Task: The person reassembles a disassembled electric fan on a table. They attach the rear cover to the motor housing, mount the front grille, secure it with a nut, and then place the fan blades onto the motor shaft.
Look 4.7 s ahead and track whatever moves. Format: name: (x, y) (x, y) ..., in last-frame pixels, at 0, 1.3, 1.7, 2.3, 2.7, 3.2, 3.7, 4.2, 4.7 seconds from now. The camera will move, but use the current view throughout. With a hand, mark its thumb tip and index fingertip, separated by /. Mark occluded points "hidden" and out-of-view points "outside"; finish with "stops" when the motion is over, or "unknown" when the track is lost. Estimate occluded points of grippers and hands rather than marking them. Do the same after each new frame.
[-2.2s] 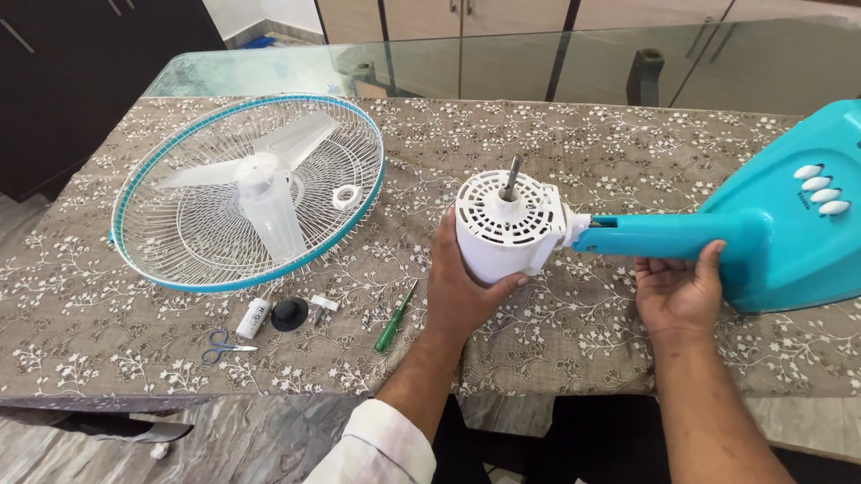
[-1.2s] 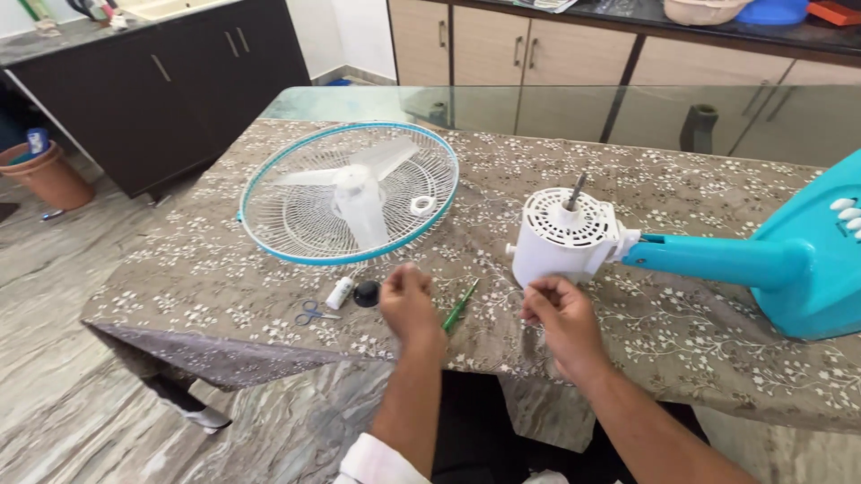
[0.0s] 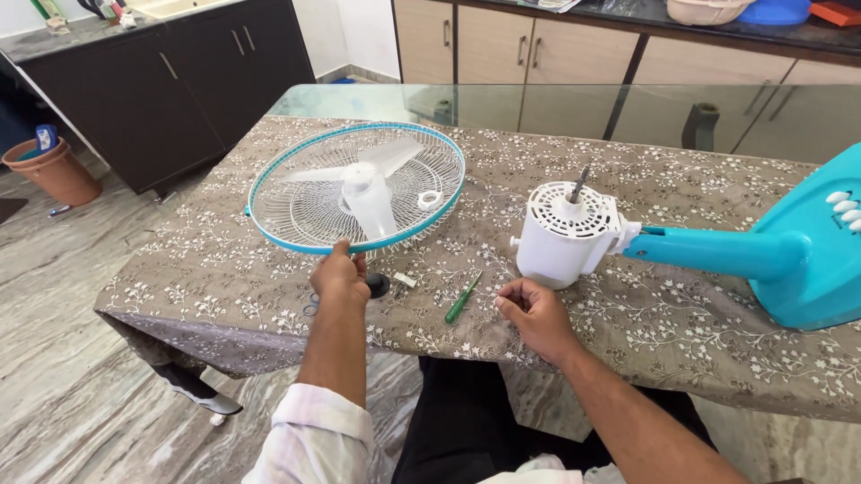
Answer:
white wire fan grille: (358, 188) (361, 190) (364, 189) (367, 189) (361, 186) (453, 84) (702, 126) (725, 133) (696, 150)
translucent three-blade fan propeller: (361, 177) (363, 178) (365, 179) (370, 172) (362, 169) (446, 65) (689, 107) (717, 118) (685, 147)
white plastic ring nut: (429, 199) (431, 204) (433, 206) (431, 198) (426, 195) (532, 123) (781, 220) (774, 254) (731, 273)
left hand: (344, 242)/(345, 250) (398, 252)/(390, 252) (401, 244)/(387, 246) (378, 242)/(365, 220) (377, 241)/(366, 225) (453, 202)/(438, 189) (642, 251)/(643, 242) (686, 262)/(643, 198) (628, 290)/(593, 210)
right hand: (498, 302)/(497, 299) (498, 300)/(498, 299) (500, 301)/(499, 299) (499, 300)/(498, 298) (498, 305)/(499, 302) (593, 271)/(580, 279) outside/(784, 220) (752, 292)/(766, 229) (701, 317)/(731, 249)

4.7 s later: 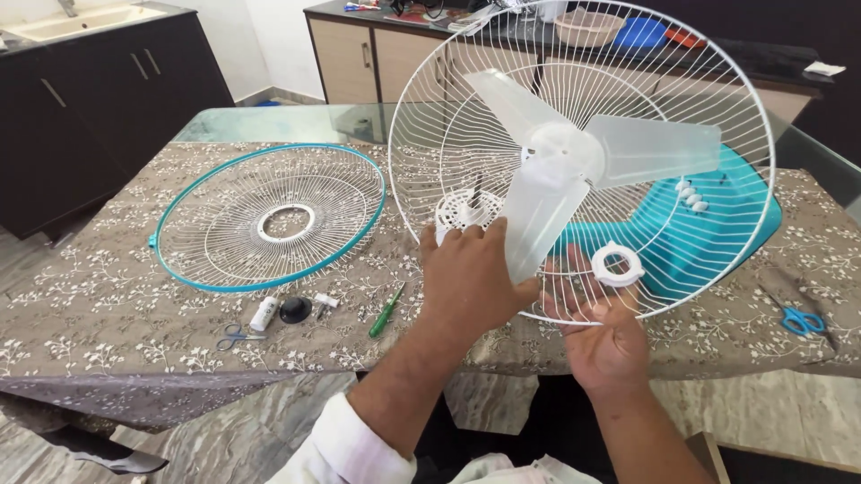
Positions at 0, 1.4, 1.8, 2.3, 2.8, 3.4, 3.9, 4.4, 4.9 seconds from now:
white wire fan grille: (576, 159) (540, 165) (535, 166) (473, 199) (465, 204) (501, 185) (492, 176) (476, 204) (480, 206)
translucent three-blade fan propeller: (560, 157) (271, 239) stops
white plastic ring nut: (616, 265) (597, 268) (590, 273) (556, 291) (468, 258) (379, 296) (410, 326) stops
left hand: (530, 291)/(494, 220) (307, 282)/(250, 279) (440, 263)/(423, 243) (539, 338)/(559, 295) (467, 271)/(456, 254) (379, 314)/(372, 299) (373, 290)/(378, 275) (389, 283)/(356, 257) (374, 279)/(358, 247)
right hand: (592, 307)/(612, 244) (584, 311)/(587, 252) (572, 327)/(578, 257) (556, 358)/(548, 285) (553, 356)/(552, 271) (580, 339)/(576, 259) (589, 312)/(576, 242) (559, 292)/(533, 253) (631, 273)/(606, 240)

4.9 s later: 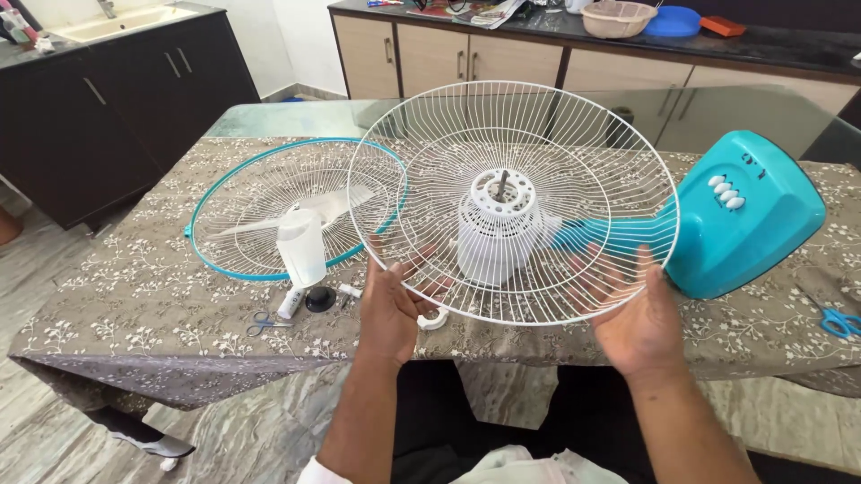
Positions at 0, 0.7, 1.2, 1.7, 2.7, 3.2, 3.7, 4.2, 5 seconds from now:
white plastic ring nut: (432, 316) (432, 316) (432, 316) (432, 316) (437, 323) (547, 401) (574, 370) (597, 340) (617, 272)
left hand: (397, 270)/(381, 238) (360, 258)/(384, 252) (360, 251)/(374, 249) (353, 233)/(364, 233) (445, 340)/(438, 323) (538, 433)/(528, 402) (563, 365)/(551, 352) (558, 347)/(543, 326) (491, 271)/(485, 218)
right hand: (659, 269)/(633, 236) (623, 285)/(630, 236) (609, 296)/(626, 246) (591, 297)/(613, 252) (553, 360)/(538, 355) (613, 456)/(551, 399) (609, 386)/(560, 344) (637, 348)/(576, 339) (604, 299)/(600, 289)

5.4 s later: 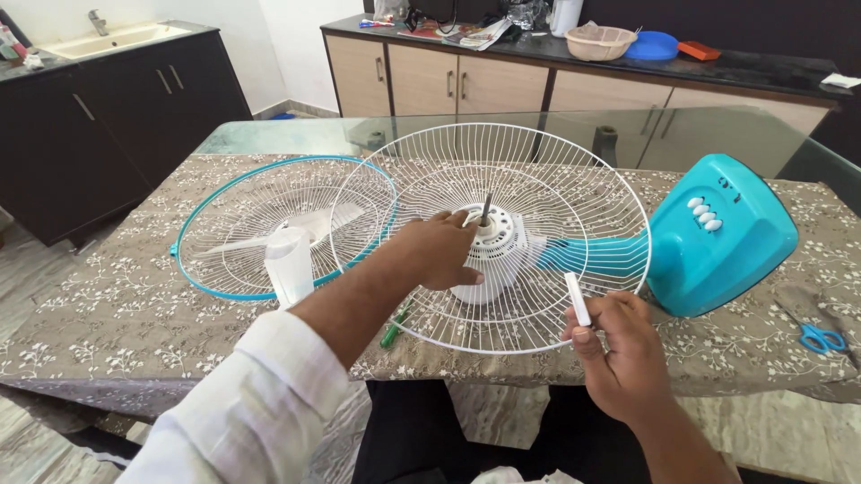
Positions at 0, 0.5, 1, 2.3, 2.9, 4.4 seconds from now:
white wire fan grille: (486, 233) (485, 245) (497, 254) (497, 259) (495, 259) (502, 258)
white plastic ring nut: (577, 298) (556, 328) (569, 342) (496, 239) (493, 248) (496, 252)
left hand: (481, 281)/(474, 220) (489, 252)/(486, 209) (499, 260)/(483, 239) (497, 275)/(471, 207) (500, 295)/(473, 206) (495, 301)/(473, 211)
right hand: (574, 326)/(568, 319) (553, 352)/(561, 342) (565, 363)/(573, 358) (492, 261)/(519, 224) (498, 268)/(500, 228) (482, 270)/(511, 236)

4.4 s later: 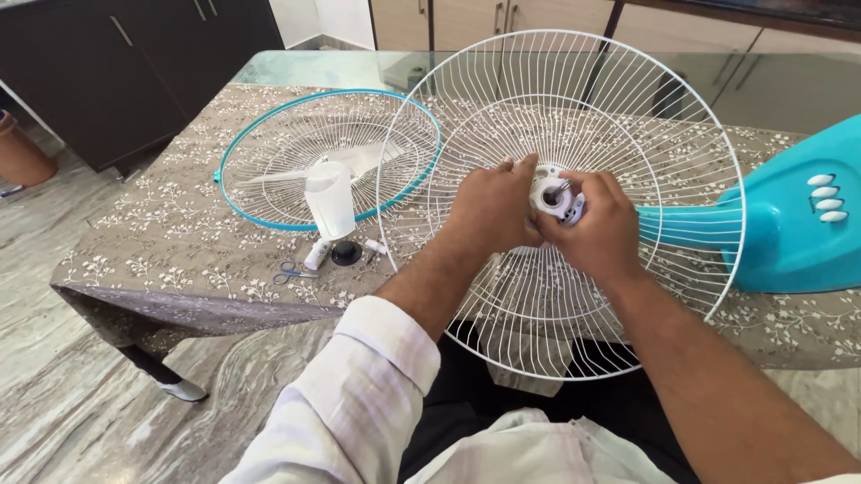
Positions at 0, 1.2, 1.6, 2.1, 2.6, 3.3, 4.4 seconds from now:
left hand: (541, 249)/(527, 150) (542, 244)/(533, 163) stops
right hand: (531, 215)/(567, 180) (537, 214)/(558, 172) (539, 220)/(576, 197) (545, 219)/(574, 180) (544, 220)/(582, 205) (542, 223)/(572, 173) (546, 223)/(582, 204)

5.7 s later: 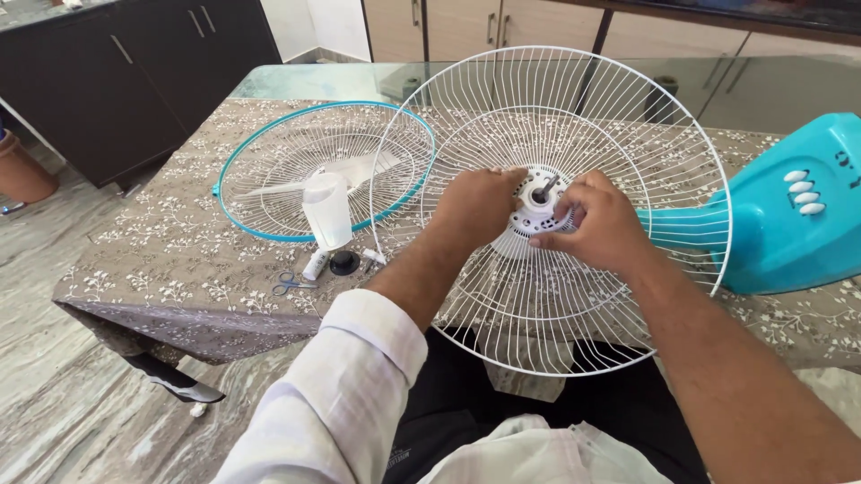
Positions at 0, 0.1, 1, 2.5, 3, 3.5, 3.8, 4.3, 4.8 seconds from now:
left hand: (521, 203)/(523, 167) (525, 202)/(525, 168) (526, 203)/(521, 180) (527, 214)/(524, 176) (516, 196)/(523, 180) (514, 209)/(522, 189) (509, 201)/(531, 156) (407, 190)/(372, 152) (396, 239)/(397, 205)
right hand: (531, 250)/(562, 210) (529, 246)/(564, 186) (530, 247)/(562, 196) (541, 238)/(560, 220) (540, 240)/(559, 198) (543, 235)/(563, 190) (544, 223)/(544, 183) (544, 230)/(550, 188) (528, 239)/(569, 212)

